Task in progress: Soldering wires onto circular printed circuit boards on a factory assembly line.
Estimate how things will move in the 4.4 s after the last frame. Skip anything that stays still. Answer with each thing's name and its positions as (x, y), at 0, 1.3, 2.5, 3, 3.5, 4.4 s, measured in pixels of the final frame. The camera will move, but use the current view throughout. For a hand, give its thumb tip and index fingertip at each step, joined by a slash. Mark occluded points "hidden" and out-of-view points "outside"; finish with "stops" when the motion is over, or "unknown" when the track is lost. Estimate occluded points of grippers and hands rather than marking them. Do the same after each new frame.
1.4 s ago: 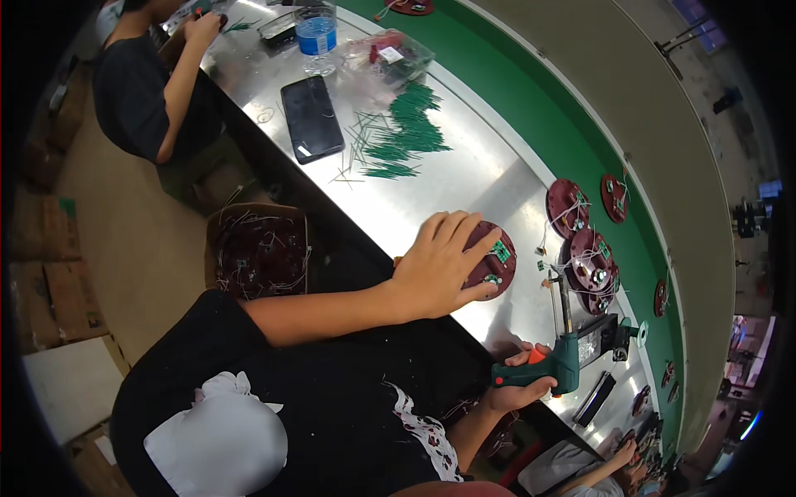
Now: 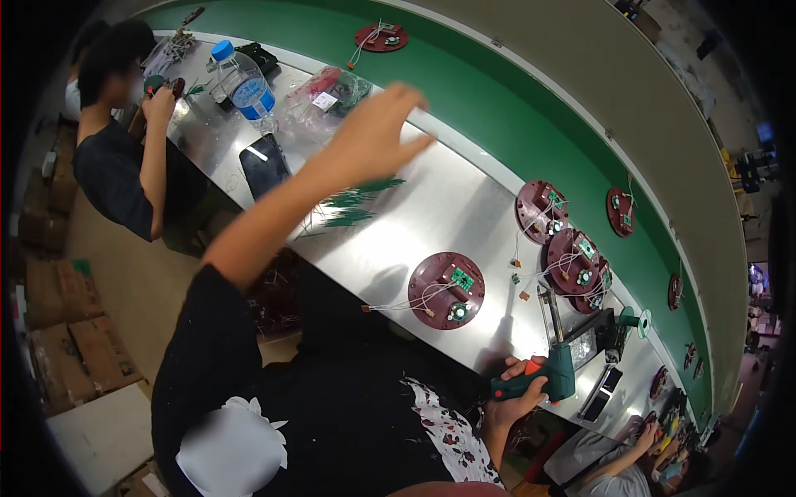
maroon disc with circuit board: (381, 37) (481, 166) stops
short green wire: hidden hidden hidden hidden (401, 173) (453, 264)
left hand: (427, 140)/(417, 108) (462, 176)/(473, 139) (386, 186)/(386, 182) (383, 186)/(385, 180) (391, 176)/(390, 172) (441, 263)/(443, 258)
right hand: (547, 376)/(533, 358) (543, 377)/(537, 357) (541, 379)/(534, 356) (540, 379)/(533, 355) (539, 381)/(532, 356) (525, 383)/(518, 360)

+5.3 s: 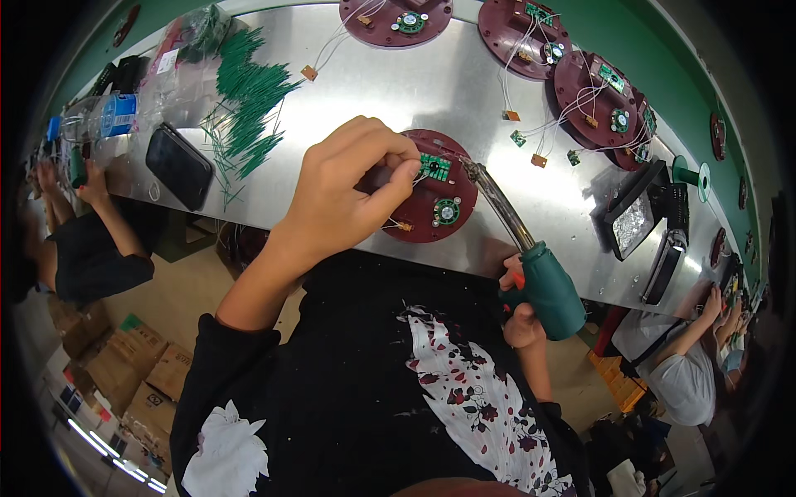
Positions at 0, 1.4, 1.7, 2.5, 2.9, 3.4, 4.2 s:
green soldering gun: (544, 280) (556, 273) (560, 272) (574, 270) (558, 270) stops
short green wire: (435, 157) hidden (436, 163) (457, 161) (455, 165) (451, 166) hidden
right hand: (515, 300)/(515, 261) (530, 304)/(514, 267) (538, 304)/(523, 261) (558, 299)/(539, 253) (543, 303)/(528, 253) (525, 300)/(520, 261) (527, 300)/(522, 263)

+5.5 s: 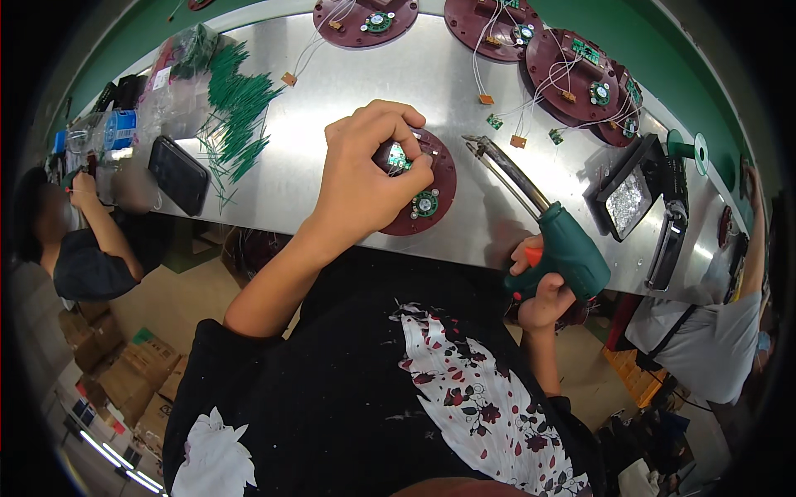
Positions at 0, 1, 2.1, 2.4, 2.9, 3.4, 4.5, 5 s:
green soldering gun: (567, 245) (575, 246) (575, 240) (588, 246) (591, 243) (588, 246) (577, 243) (577, 245)
maroon disc with circuit board: (403, 181) (410, 178) outside stops
maroon disc with circuit board: hidden hidden outside (376, 42) (409, 169) stops
short green wire: hidden hidden hidden hidden hidden (267, 115) (443, 154) (442, 148)
left hand: (419, 161)/(405, 156) (422, 199)/(425, 150) outside (377, 95)/(391, 4) (417, 194)/(385, 139) (271, 116)/(262, 119) (423, 167)/(417, 151) (430, 154)/(423, 144)
right hand: (554, 281)/(535, 233) (558, 276)/(536, 234) (566, 270)/(546, 233) (574, 268)/(554, 231) (580, 269)/(558, 230) (576, 269)/(555, 231) (562, 274)/(545, 230) (558, 277)/(539, 233)

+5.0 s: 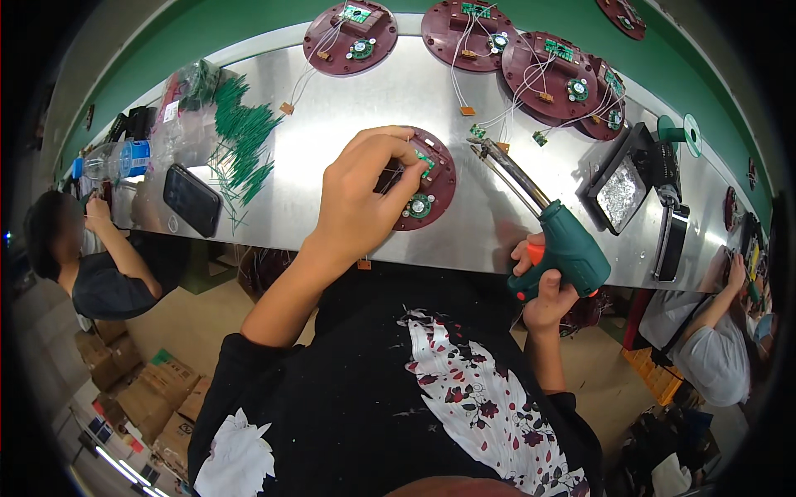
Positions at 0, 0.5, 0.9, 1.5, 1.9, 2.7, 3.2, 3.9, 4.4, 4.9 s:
green soldering gun: (570, 242) (534, 260) (532, 265) (552, 258) (556, 255) (571, 251) (575, 253) (579, 272) (553, 279) (555, 277)
maroon disc with circuit board: (404, 180) (404, 183) (408, 182) (407, 183) (420, 190) (418, 205) stops
short green wire: (429, 162) (429, 172) (430, 172) (430, 171) (447, 180) (452, 190) (462, 187) (447, 193) stops
left hand: (419, 168)/(411, 159) (415, 179)/(410, 170) (417, 178)/(411, 169) (416, 178)/(412, 167) (433, 188)/(427, 173) (434, 196)/(432, 184) (452, 198)/(445, 190) (441, 202)/(428, 198) (440, 203)/(428, 201) unknown
right hand: (552, 275)/(533, 235) (512, 287)/(506, 261) (507, 288)/(507, 258) (531, 288)/(523, 246) (537, 286)/(529, 241) (558, 281)/(535, 243) (564, 284)/(535, 244) (573, 311)/(542, 253) (540, 311)/(524, 278) (541, 313)/(527, 272)

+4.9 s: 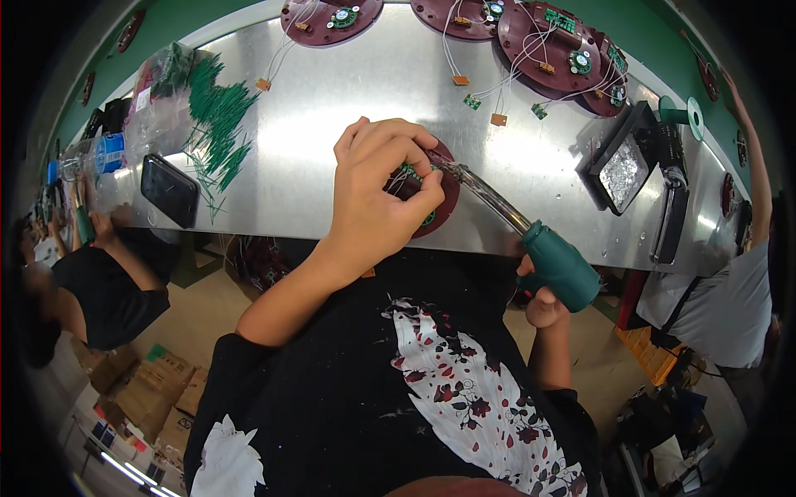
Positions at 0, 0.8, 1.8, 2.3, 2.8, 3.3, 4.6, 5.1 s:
green soldering gun: (555, 258) (571, 244) (572, 234) (577, 233) stops
maroon disc with circuit board: (407, 186) (407, 187) hidden outside outside outside outside outside
right hand: (541, 297)/(524, 252) (564, 288)/(538, 227) (569, 272)/(551, 218) (572, 271)/(560, 216) (578, 267)/(556, 219) (578, 269)/(556, 219) stops

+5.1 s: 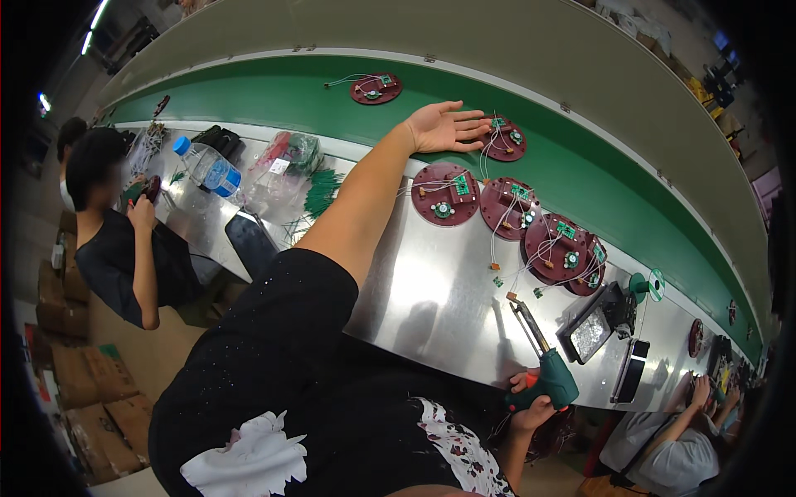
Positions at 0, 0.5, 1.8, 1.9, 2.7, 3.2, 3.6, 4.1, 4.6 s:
green soldering gun: (553, 376) (552, 378) (549, 374) (548, 374) (548, 373) (546, 373) (551, 373) (564, 377) (570, 381)
maroon disc with circuit board: (501, 139) (519, 146) (596, 193) stops
maroon disc with circuit board: (376, 88) (376, 88) (376, 88) (434, 101) (504, 136) (516, 163) (480, 250) (434, 306) (433, 313)
left hand: (460, 102)/(483, 113) (485, 125)/(507, 135) (441, 63)/(424, 65) (445, 86)/(423, 66) (501, 146)/(490, 102) (510, 173)/(519, 130) (490, 264)/(482, 202) (454, 323)/(432, 274) (338, 249)/(334, 246)
right hand: (546, 402)/(538, 368) (547, 403)/(538, 368) (544, 399)/(533, 362) (544, 397)/(532, 362) (544, 395)/(531, 364) (543, 394)/(529, 364) (546, 400)/(532, 364) (560, 402)/(542, 369) (566, 403)/(550, 367)

